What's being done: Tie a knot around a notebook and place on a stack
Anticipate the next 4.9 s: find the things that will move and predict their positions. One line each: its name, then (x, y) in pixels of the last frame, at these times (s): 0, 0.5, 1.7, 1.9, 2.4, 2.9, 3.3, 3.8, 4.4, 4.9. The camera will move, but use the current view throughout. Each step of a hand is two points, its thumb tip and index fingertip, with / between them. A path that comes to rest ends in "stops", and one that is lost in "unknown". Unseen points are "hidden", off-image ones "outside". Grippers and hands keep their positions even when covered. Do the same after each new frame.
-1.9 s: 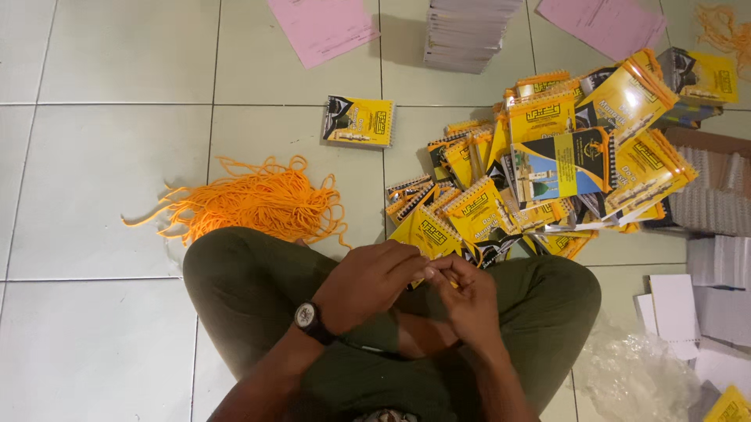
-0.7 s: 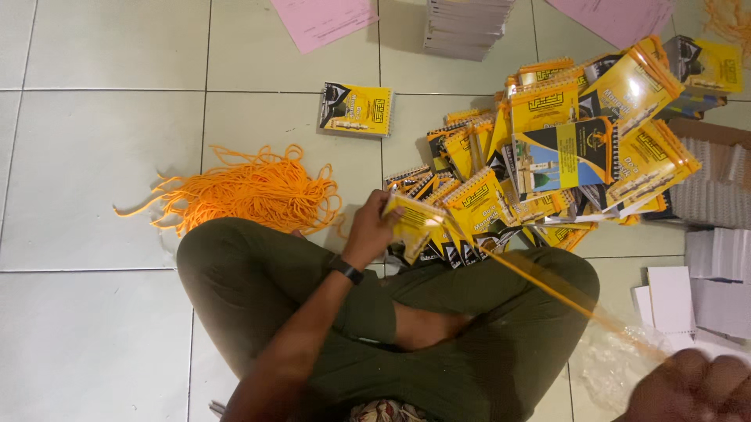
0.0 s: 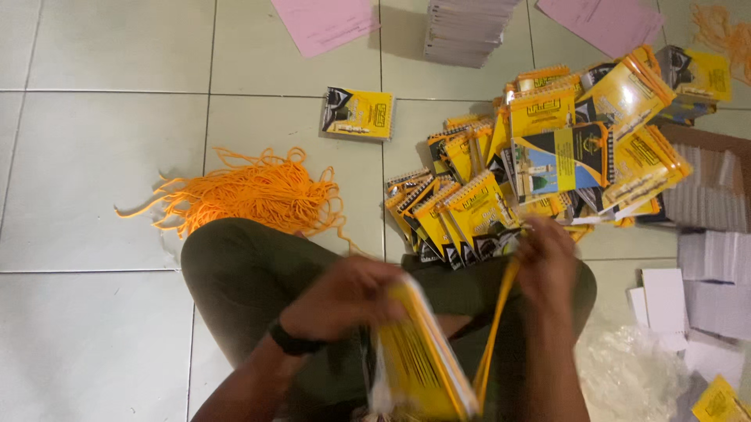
yellow spiral notebook: (420, 349) (396, 323) (405, 323) (420, 313) (414, 314) (414, 319) (413, 319) (407, 323) (413, 318) (417, 293)
orange cord: (495, 322) (416, 234) (406, 279) (421, 270) (415, 278) (416, 281) (414, 283) (415, 288) (409, 290) (366, 254)
left hand: (407, 305)/(415, 297) (406, 277)/(400, 283) (405, 289)/(425, 249) (426, 275)/(429, 260) (410, 282)/(417, 262) (412, 278)/(416, 272) (405, 279)/(404, 277) (408, 282)/(413, 284) (403, 285)/(410, 287) (396, 254)/(404, 246)
right hand: (535, 223)/(533, 221) (462, 157)/(452, 170) (408, 282)/(407, 270) (428, 279)/(430, 271) (421, 278)/(423, 275) (424, 282)/(427, 282) (421, 289)/(422, 289) (420, 299)/(421, 296) (407, 301)/(414, 298) (427, 289)/(447, 275)

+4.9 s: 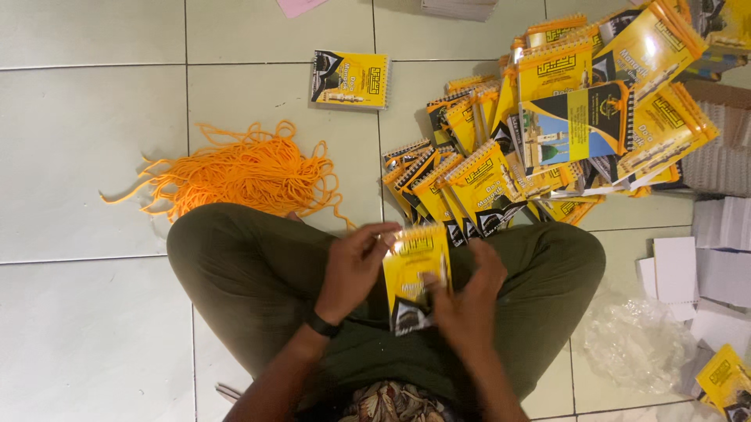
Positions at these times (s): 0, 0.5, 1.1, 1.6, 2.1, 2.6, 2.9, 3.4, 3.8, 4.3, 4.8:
yellow spiral notebook: (417, 279) (497, 184) stops
yellow spiral notebook with blue and black back: (350, 80) (350, 80) (350, 80) (350, 80) (356, 77) (371, 67) (422, 233) (428, 293) stops
orange cord: (363, 236) (334, 210) (407, 236) (476, 259) (501, 267) (514, 272) (510, 258) (461, 255) (458, 254) (451, 253) (447, 253)
left hand: (393, 239)/(402, 230) (347, 224)/(351, 225) (395, 238)/(393, 235) (398, 227)/(396, 233) (370, 122)/(379, 84) (355, 87)/(359, 70) (394, 211)/(402, 205) (408, 279)/(388, 240) (408, 276)/(393, 236) (407, 279)/(390, 240) (417, 282)/(404, 245)
right hand: (427, 275)/(448, 259) (503, 199)/(548, 169) (466, 230)/(475, 207) (541, 296)/(541, 307) unknown

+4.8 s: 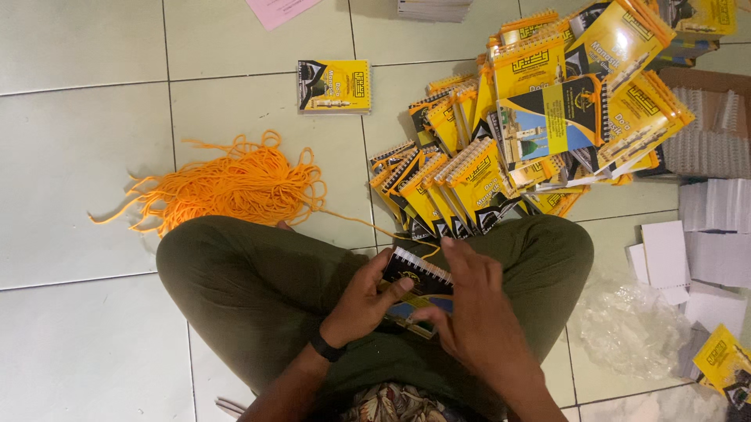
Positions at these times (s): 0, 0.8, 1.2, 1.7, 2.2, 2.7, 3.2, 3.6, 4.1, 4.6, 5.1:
yellow spiral notebook with blue and black back: (414, 293) (420, 291) (420, 290) (422, 286) (416, 292) (426, 222) (335, 196) stops
orange cord: (432, 251) (435, 251) (433, 250) (429, 250) (426, 253) (322, 166) (233, 165) (334, 149) (329, 154) (332, 155) (339, 154)
left hand: (404, 282)/(392, 245) (399, 280)/(385, 241) (398, 278)/(382, 240) (397, 275)/(384, 240) (395, 258)/(413, 241) (158, 159)/(182, 135) (137, 144)/(148, 139) (302, 161)/(307, 149) (312, 161)/(314, 161) (312, 163)/(312, 161) (325, 167)/(329, 166)
right hand: (420, 308)/(451, 242) (487, 285)/(492, 272) (481, 289)/(470, 273) (481, 298)/(484, 250) (444, 287)/(444, 253) (462, 238)/(472, 211) (604, 252)/(579, 260) (429, 208)/(427, 205) (359, 155)/(351, 149) (352, 157)/(354, 152) (364, 154)/(363, 147)

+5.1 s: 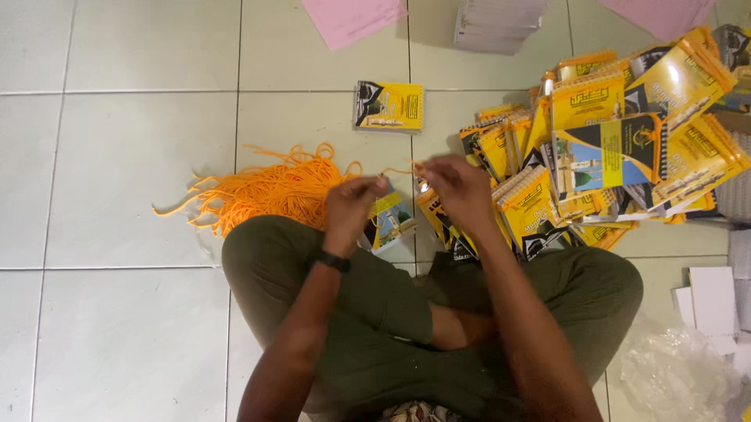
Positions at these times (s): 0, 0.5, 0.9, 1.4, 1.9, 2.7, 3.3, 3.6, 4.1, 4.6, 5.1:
orange cord: (399, 172) (429, 234) (429, 235) (434, 242) (438, 247) (433, 242) (439, 241) (438, 240) (429, 241) (433, 243) (425, 237)
left hand: (385, 183)/(387, 183) (423, 232)/(428, 229) (425, 231)/(429, 228) (436, 237)/(438, 243) (437, 248)/(437, 244) (439, 249)/(435, 244) (436, 242)/(443, 230) (434, 240)/(440, 229) (428, 241)/(435, 234) (434, 250)/(427, 242) (425, 237)/(416, 235)
right hand: (423, 175)/(423, 168) (437, 235)/(437, 228) (441, 239)/(436, 232) (447, 238)/(444, 226) (449, 250)/(450, 245) (443, 246)/(441, 252) (442, 237)/(443, 230) (440, 234)/(438, 234) (437, 241)/(433, 240) (436, 244)/(432, 246) (431, 239)/(430, 240)

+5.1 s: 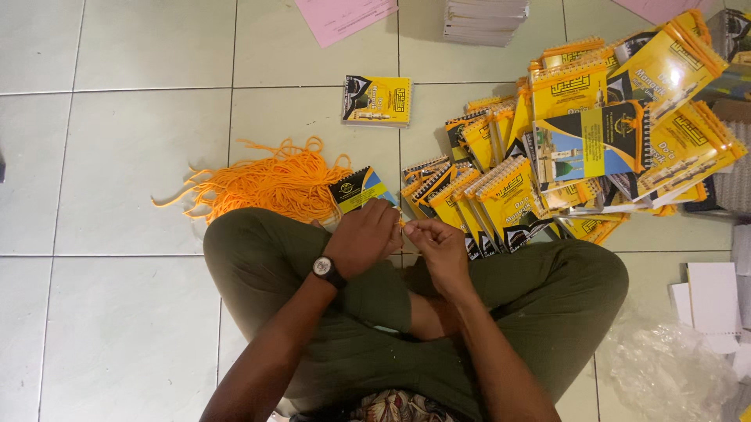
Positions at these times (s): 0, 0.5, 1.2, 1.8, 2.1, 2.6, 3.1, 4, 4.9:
yellow spiral notebook with blue and black back: (364, 199) (364, 199) (364, 199) (385, 224) (380, 217) (423, 333) (417, 382) (408, 343) (455, 272)
orange cord: (401, 224) (399, 229) (399, 242) (521, 257) (540, 292) (554, 321) (424, 270) (410, 278) (439, 258)
left hand: (400, 223)/(392, 222) (398, 224)/(391, 229) (398, 261)/(390, 261) (390, 200)/(382, 186) (383, 192)/(369, 201) (417, 308)/(427, 294) (453, 346)/(444, 353) (451, 308)/(424, 322) (443, 266)/(450, 246)
right hand: (407, 226)/(408, 227) (407, 231)/(406, 234) (406, 239)/(402, 247) (656, 327)/(642, 300) unknown

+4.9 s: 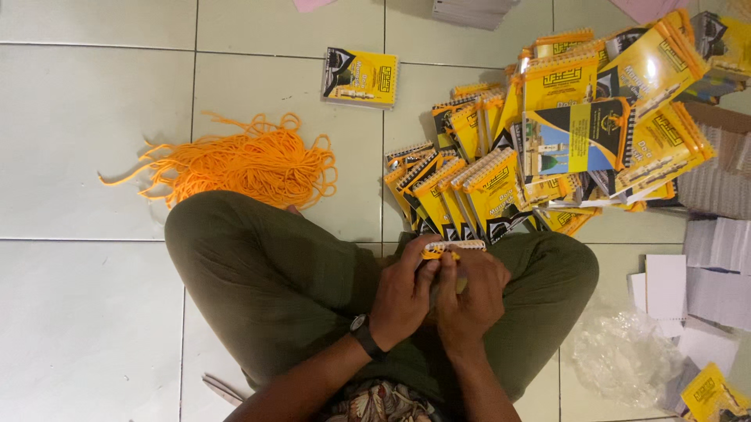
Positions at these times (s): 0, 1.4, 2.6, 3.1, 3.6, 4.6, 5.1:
yellow spiral notebook with blue and black back: (452, 270) (447, 262) (532, 159) (524, 163) stops
yellow spiral notebook with blue and black back: (359, 77) (359, 77) (359, 77) (359, 77) (359, 77) (365, 78) (364, 121)
orange cord: (437, 254) (425, 254) (554, 123) (549, 126) stops
orange cord: hidden hidden hidden (358, 203) (374, 242) (429, 261) (439, 263)
left hand: (433, 260)/(440, 238) (417, 258)/(431, 229) (313, 179)/(315, 183) (368, 191)/(370, 193) (304, 158)/(317, 157) (370, 113)/(397, 73) (352, 131)/(352, 114)
right hand: (448, 258)/(451, 252) (447, 269)/(443, 255) (508, 189)/(536, 169) (388, 220)/(407, 183) (411, 288)/(405, 290) (469, 283)/(471, 268) (485, 256)/(483, 252)

